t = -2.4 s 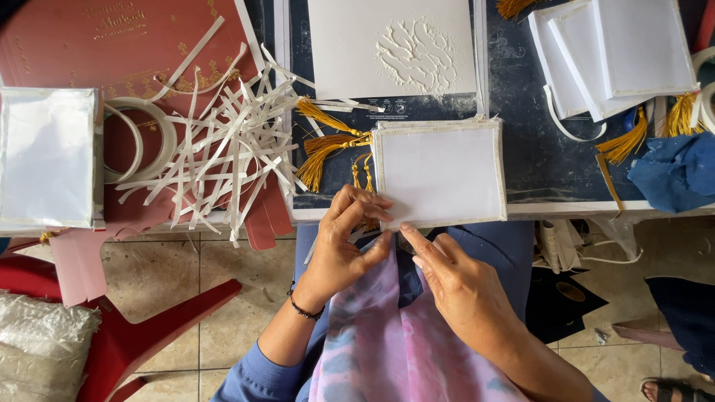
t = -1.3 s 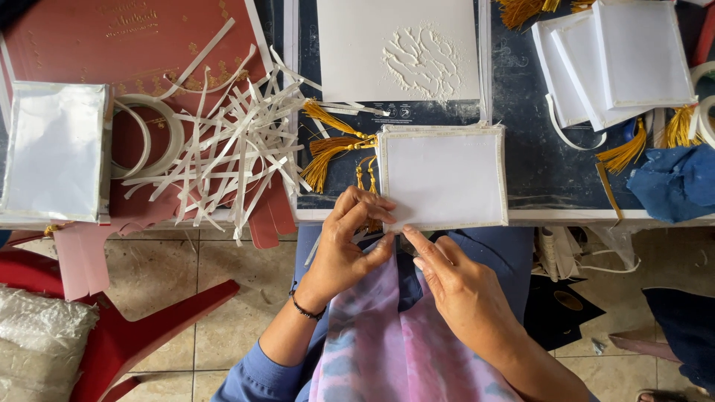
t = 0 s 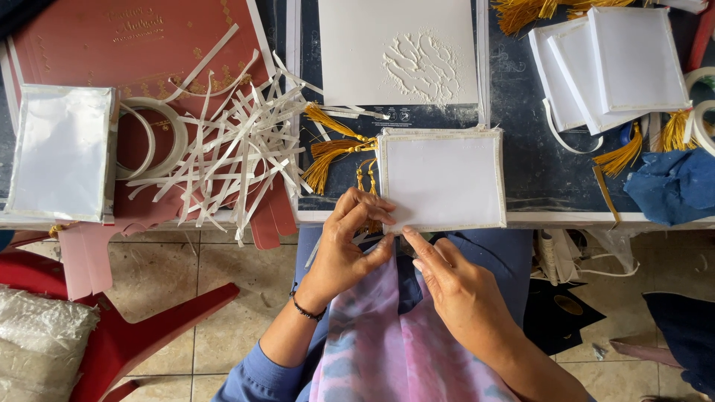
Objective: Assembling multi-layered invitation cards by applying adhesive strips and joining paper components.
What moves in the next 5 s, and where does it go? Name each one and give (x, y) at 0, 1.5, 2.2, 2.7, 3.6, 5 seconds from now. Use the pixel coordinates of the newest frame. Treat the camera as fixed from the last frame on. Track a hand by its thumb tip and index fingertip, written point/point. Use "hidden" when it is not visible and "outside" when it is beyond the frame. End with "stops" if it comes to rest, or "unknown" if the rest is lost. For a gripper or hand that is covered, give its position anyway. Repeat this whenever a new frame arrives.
pink utility knife: hidden hidden (409, 239) (414, 241) hidden (503, 238)
left hand: (393, 233)/(390, 222) (396, 234)/(397, 226) (393, 233)/(391, 230) (394, 230)/(393, 229) (394, 230)/(392, 233) (492, 228)/(487, 224)
right hand: (421, 266)/(406, 231) (419, 258)/(402, 227) (422, 250)/(402, 227) (423, 258)/(415, 224) (470, 256)/(481, 225) (507, 256)/(506, 225)

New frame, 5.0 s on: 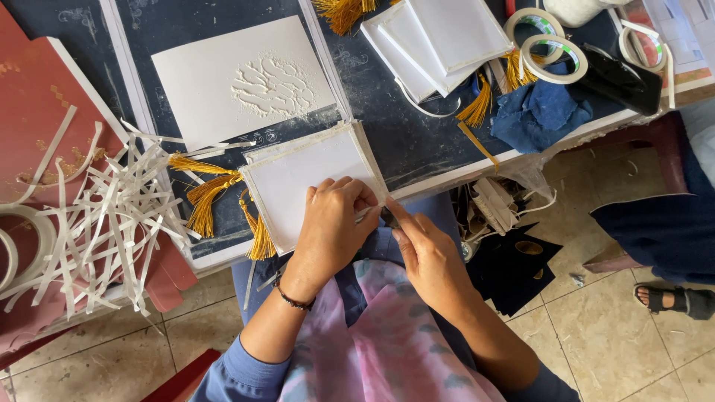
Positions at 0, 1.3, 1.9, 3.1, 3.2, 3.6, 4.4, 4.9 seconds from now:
pink utility knife: (390, 218) (409, 207) (396, 199) (405, 200) (403, 204) (392, 213) (403, 200) (393, 199)
left hand: (377, 212)/(370, 210) (379, 212)/(375, 211) (380, 216)/(378, 215) (383, 199)/(378, 204) (382, 199)/(378, 204) (383, 198)/(378, 204) (387, 212)/(379, 214) (386, 209)/(380, 214)
right hand: (398, 232)/(388, 205) (415, 218)/(405, 213) (409, 204)/(401, 202) (419, 209)/(402, 206) (417, 216)/(403, 212) (402, 230)/(393, 208) (418, 210)/(406, 205) (415, 202)/(403, 203)

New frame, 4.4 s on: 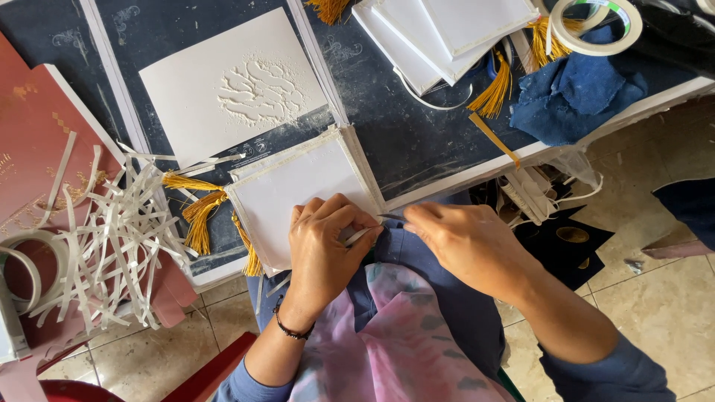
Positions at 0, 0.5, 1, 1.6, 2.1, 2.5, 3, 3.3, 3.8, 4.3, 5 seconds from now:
pink utility knife: (394, 219) (386, 216) (387, 215) (388, 214) (341, 237) (284, 268) (281, 267) (284, 263) (397, 152) (426, 167) (426, 167)
white tape backing strip: (355, 236) (351, 235) (344, 231) (213, 232) (237, 302) (246, 301) (238, 301) (180, 307) hidden hidden hidden
left hand: (380, 230)/(370, 232) (377, 227)/(370, 233) (371, 224)/(365, 231) (211, 241)/(214, 241) (234, 307)/(220, 304) (259, 294)/(251, 294) (249, 286)/(250, 291) (198, 290)/(195, 295) (176, 259)/(90, 242) (280, 268)/(242, 232) (265, 269)/(240, 242)
right hand: (414, 226)/(403, 219) (414, 214)/(400, 215) (415, 216)/(402, 217) (403, 219)/(399, 225) (350, 249)/(350, 236) (296, 269)/(305, 268) (299, 265)/(303, 272) (299, 260)/(300, 268) (401, 161)/(409, 161) (365, 200)/(362, 186) (361, 205)/(368, 189)

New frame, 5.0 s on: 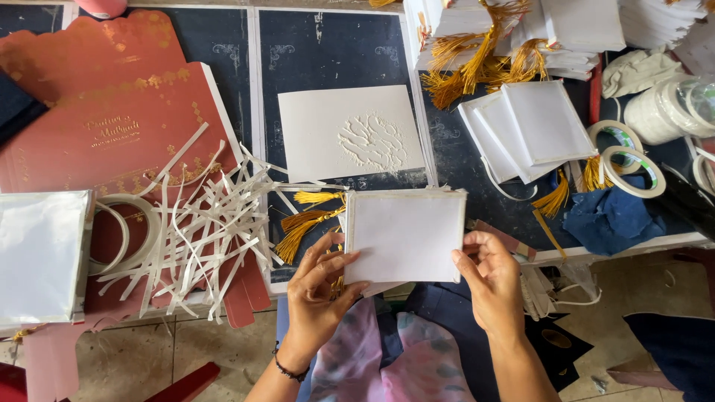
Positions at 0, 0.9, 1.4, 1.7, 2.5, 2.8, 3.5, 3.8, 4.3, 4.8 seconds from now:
white invitation card with gold tassel: (403, 236) (408, 223) (408, 221) (408, 219) (409, 226) (411, 228) stops
left hand: (366, 285)/(355, 255) (354, 252)/(355, 235) (351, 249)/(352, 233) (351, 248)/(352, 231) (348, 255)/(359, 245) (352, 253)/(363, 245) (365, 250)/(364, 251) (366, 248)/(362, 253) (363, 249)/(360, 248) (366, 251)/(372, 232)
right hand: (454, 252)/(461, 240) (394, 179)/(400, 144) (388, 151)/(382, 138) (377, 151)/(369, 138) (441, 290)/(406, 261) (389, 312)/(380, 264) (403, 300)/(384, 269) (417, 299)/(398, 267) (482, 281)/(491, 241) (422, 146)/(411, 139)

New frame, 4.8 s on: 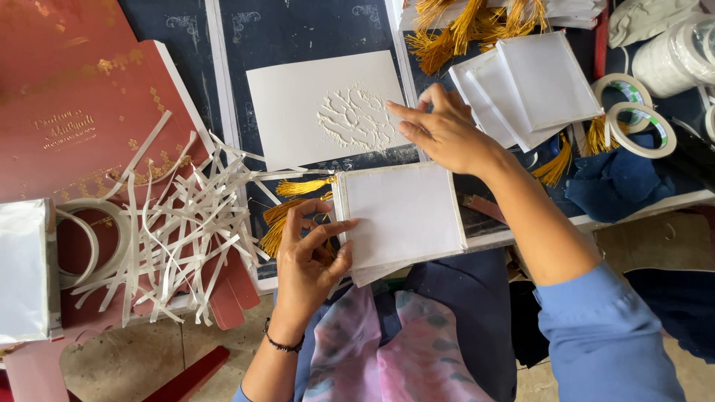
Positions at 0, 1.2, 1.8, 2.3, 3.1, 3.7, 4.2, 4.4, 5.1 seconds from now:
right hand: (403, 123)/(392, 114) (465, 146)/(433, 139) (481, 277)/(470, 240) (454, 281)/(446, 243) (390, 294)/(375, 260) (405, 291)/(390, 256) (465, 280)/(459, 243) (415, 287)/(404, 251) (464, 237)/(462, 224)

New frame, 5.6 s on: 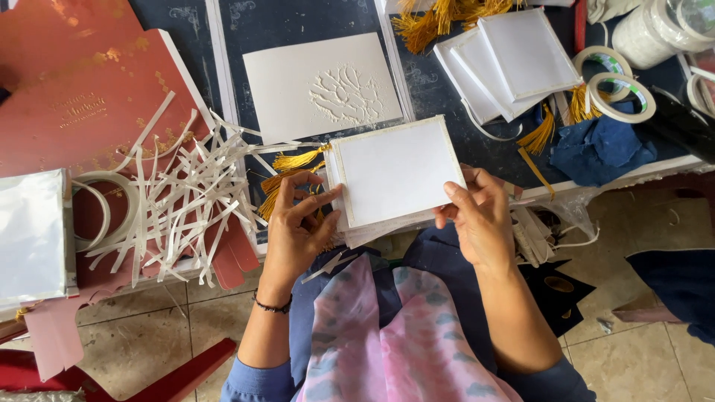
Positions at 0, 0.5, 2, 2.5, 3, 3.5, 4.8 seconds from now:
white invitation card with gold tassel: (395, 172) (507, 110) (387, 175) stops
pink utility knife: (500, 184) (500, 184) (499, 180) (360, 231) stops
left hand: (336, 214)/(339, 190) (319, 204)/(318, 175) (332, 239)/(350, 231) (325, 246)/(349, 233) (320, 241)/(347, 231) (320, 237)/(348, 230) (335, 244)/(353, 230)
right hand: (443, 183)/(446, 179) (557, 147)/(583, 129) (492, 180)/(496, 153) (372, 243)/(350, 214) stops

